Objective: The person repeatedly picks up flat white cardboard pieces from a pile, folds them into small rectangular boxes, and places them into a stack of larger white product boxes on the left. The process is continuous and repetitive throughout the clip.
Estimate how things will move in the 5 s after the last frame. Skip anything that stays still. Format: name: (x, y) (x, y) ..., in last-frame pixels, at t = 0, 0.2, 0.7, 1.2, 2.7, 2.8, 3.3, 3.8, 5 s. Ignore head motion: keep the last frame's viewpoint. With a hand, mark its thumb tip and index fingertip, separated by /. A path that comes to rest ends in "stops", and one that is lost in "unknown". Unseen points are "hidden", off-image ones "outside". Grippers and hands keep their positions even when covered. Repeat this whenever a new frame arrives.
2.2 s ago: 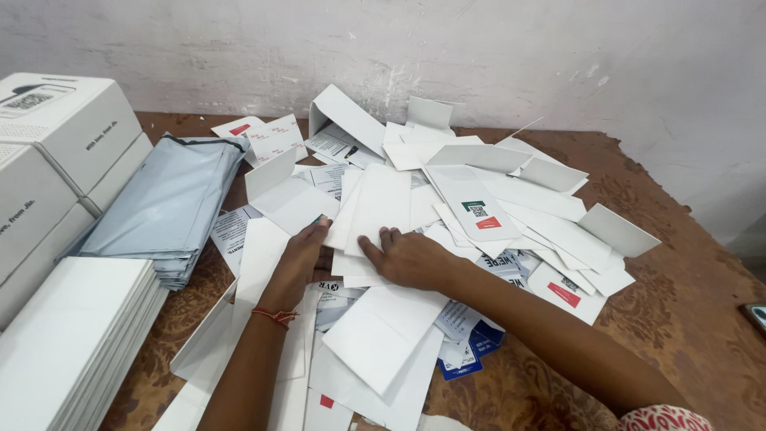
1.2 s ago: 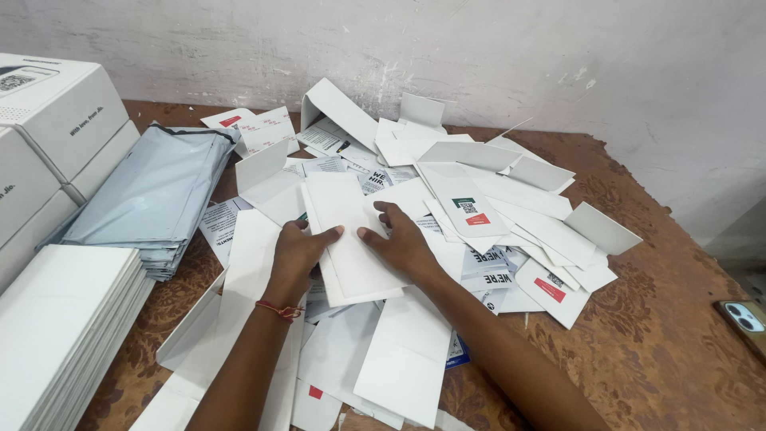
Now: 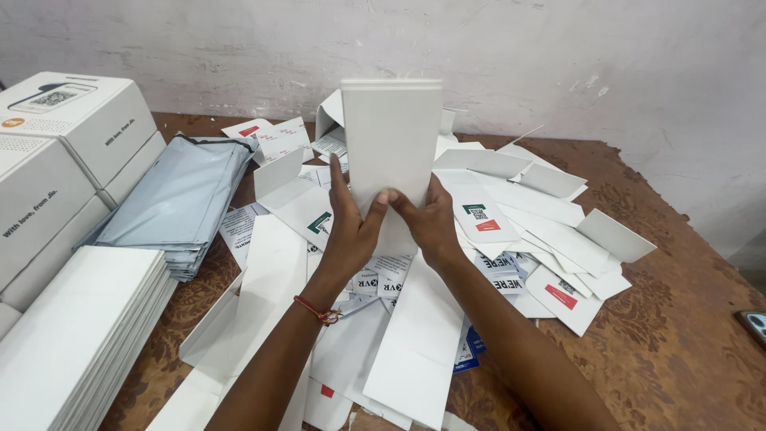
bundle of flat white cardboard pieces: (390, 162) (396, 140) (194, 244) (68, 352) (37, 377) (42, 374) (45, 349) stops
bundle of flat white cardboard pieces: (419, 339) (419, 339) (419, 339) (419, 339) (419, 339) (419, 339) (414, 332) (405, 286) (369, 220)
left hand: (386, 190)/(331, 155) (398, 247)/(336, 177) (197, 359)/(123, 267) outside outside outside (344, 308)/(323, 306) (383, 238)/(351, 219) (357, 200)/(358, 204)
right hand: (385, 190)/(400, 172) (387, 167)/(393, 158) (220, 206)/(218, 210) (144, 264)/(164, 240) (141, 278)/(145, 252) (201, 242)/(202, 227) (428, 300)/(432, 279) (401, 277)/(426, 249) (379, 209)/(396, 181)

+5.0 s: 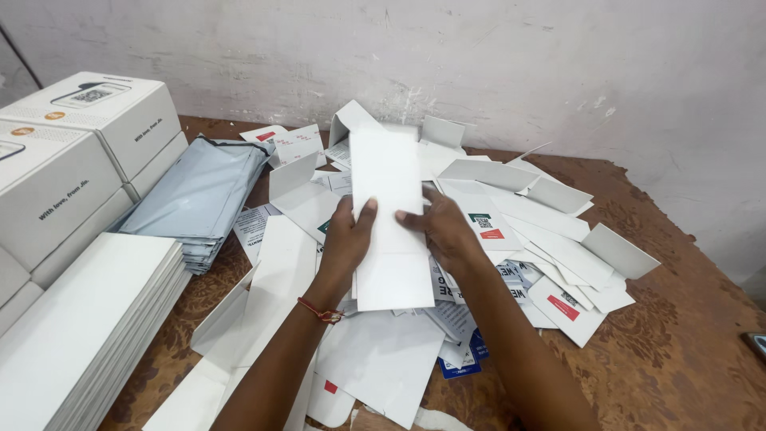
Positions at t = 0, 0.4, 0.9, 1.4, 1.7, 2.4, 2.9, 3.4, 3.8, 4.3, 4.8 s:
bundle of flat white cardboard pieces: (389, 221) (403, 174) (402, 179) (359, 216) (156, 306) (0, 343) (10, 347) (117, 304) stops
white flapped envelope with QR code: (479, 215) (479, 215) (479, 215) (479, 215) (479, 215) (479, 215) (479, 215) (479, 215) (486, 211) (471, 216) (430, 205)
left hand: (374, 205)/(374, 208) (395, 185)/(373, 160) (389, 195)/(356, 162) (376, 302)/(337, 231) (216, 399)/(171, 321) outside/(26, 408) outside (156, 400)/(136, 384) (350, 261)/(321, 229) (344, 257)/(300, 248) (344, 261)/(293, 246)
right hand: (396, 214)/(412, 188) (412, 183)/(424, 164) (404, 194)/(421, 182) (406, 198)/(394, 197) (298, 205)/(310, 182) (163, 260)/(170, 236) (160, 276)/(162, 248) (414, 212)/(416, 198) (456, 232)/(486, 214) (432, 240)/(444, 221) (507, 226)/(529, 214)

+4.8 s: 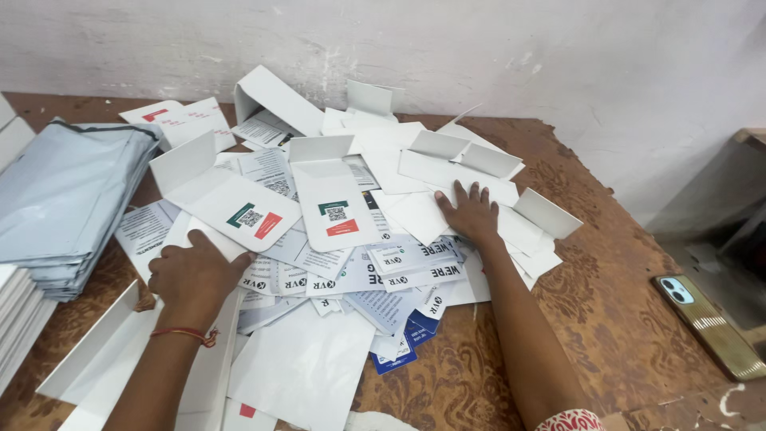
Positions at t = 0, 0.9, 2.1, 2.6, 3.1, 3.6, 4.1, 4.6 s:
bundle of flat white cardboard pieces: (191, 293) (263, 317) (331, 248) (335, 102) (348, 155) (271, 207) outside outside
left hand: (257, 257)/(191, 246) (208, 280)/(167, 234) (318, 231)/(255, 215) (315, 92)/(283, 44) (330, 123)/(301, 74) (278, 332)/(248, 245) outside outside
right hand: (437, 195)/(460, 179) (388, 203)/(408, 188) (350, 237)/(354, 214) (365, 129)/(371, 103) (339, 147)/(366, 112) (295, 161)/(292, 149) outside outside

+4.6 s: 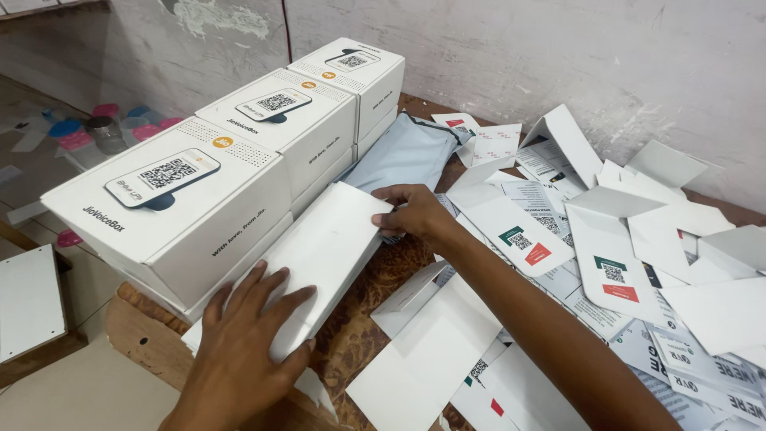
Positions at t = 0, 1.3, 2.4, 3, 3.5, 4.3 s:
bundle of flat white cardboard pieces: (314, 263) (372, 228) stops
bundle of flat white cardboard pieces: (429, 357) (460, 330) (610, 317) (627, 346) (755, 214) (719, 222)
left hand: (306, 347)/(311, 290) (470, 388)/(468, 356) (667, 254)/(591, 244) (628, 295)/(600, 267) outside/(754, 198) (699, 295)/(649, 203)
right hand: (374, 219)/(375, 200) (614, 247)/(613, 234) (613, 336)/(631, 294) (721, 299)/(679, 298) outside (763, 236)/(740, 214)

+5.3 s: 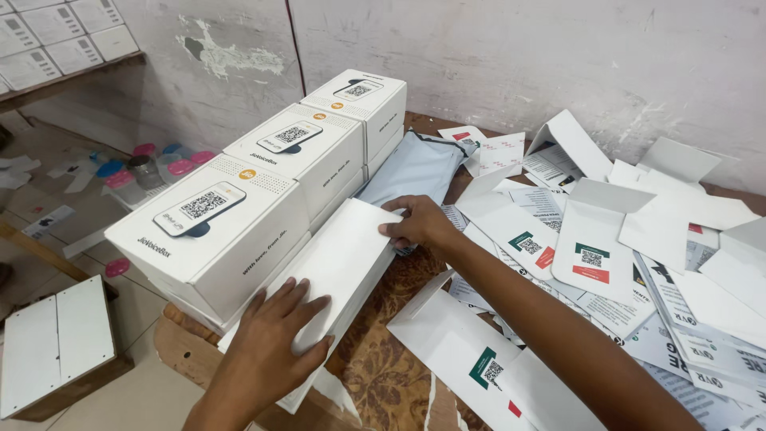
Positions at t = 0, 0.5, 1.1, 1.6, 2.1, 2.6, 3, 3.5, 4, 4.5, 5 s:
bundle of flat white cardboard pieces: (329, 273) (323, 290) (336, 268) stops
bundle of flat white cardboard pieces: (724, 299) (724, 299) (724, 299) outside outside outside outside outside outside outside (527, 289)
left hand: (325, 342)/(326, 296) (313, 356)/(320, 347) (303, 343)/(315, 322) (688, 311)/(692, 282) (680, 295)/(656, 265) (716, 344)/(674, 304) (741, 409)/(701, 361) (749, 231)/(677, 164) (727, 248)/(693, 207) (670, 341)/(675, 236) (433, 372)/(428, 280)
right hand: (378, 228)/(381, 212) (378, 235)/(386, 217) (645, 264)/(645, 255) (763, 323)/outside (762, 337)/outside (746, 335)/outside (732, 328)/(726, 322) outside outside (758, 217)/(746, 199) (506, 221)/(525, 193)

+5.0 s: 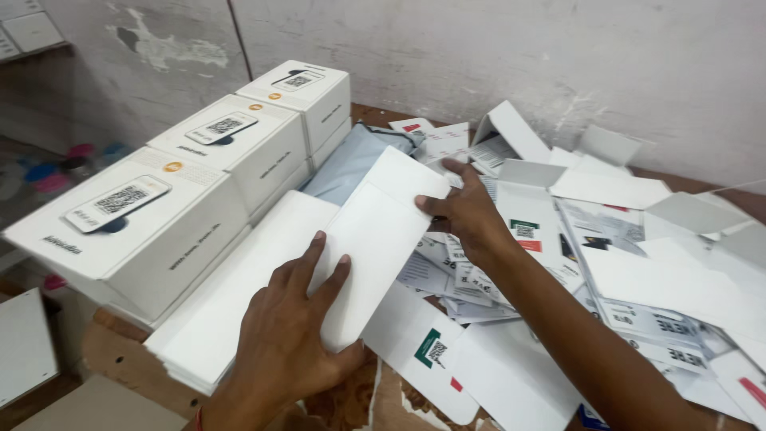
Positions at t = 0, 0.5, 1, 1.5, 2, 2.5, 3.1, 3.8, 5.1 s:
bundle of flat white cardboard pieces: (373, 245) (247, 259) (244, 263) (271, 260) (427, 235) stops
bundle of flat white cardboard pieces: (670, 281) (670, 281) (670, 281) (670, 281) (670, 281) (600, 282) (587, 286) (590, 296) (635, 198)
left hand: (351, 349)/(345, 261) (252, 357)/(234, 290) (252, 361)/(254, 339) (214, 356)/(220, 324) (383, 320)/(383, 298) (631, 325)/(606, 270) (594, 336)/(584, 265) (570, 305)/(526, 264) (591, 289)/(555, 206)
right hand: (421, 200)/(441, 173) (308, 223)/(318, 206) (312, 220)/(319, 209) (321, 220)/(327, 203) (687, 268)/(694, 263) (669, 299)/(677, 289) (699, 296)/(734, 283) (581, 274)/(593, 266) (622, 198)/(631, 180)

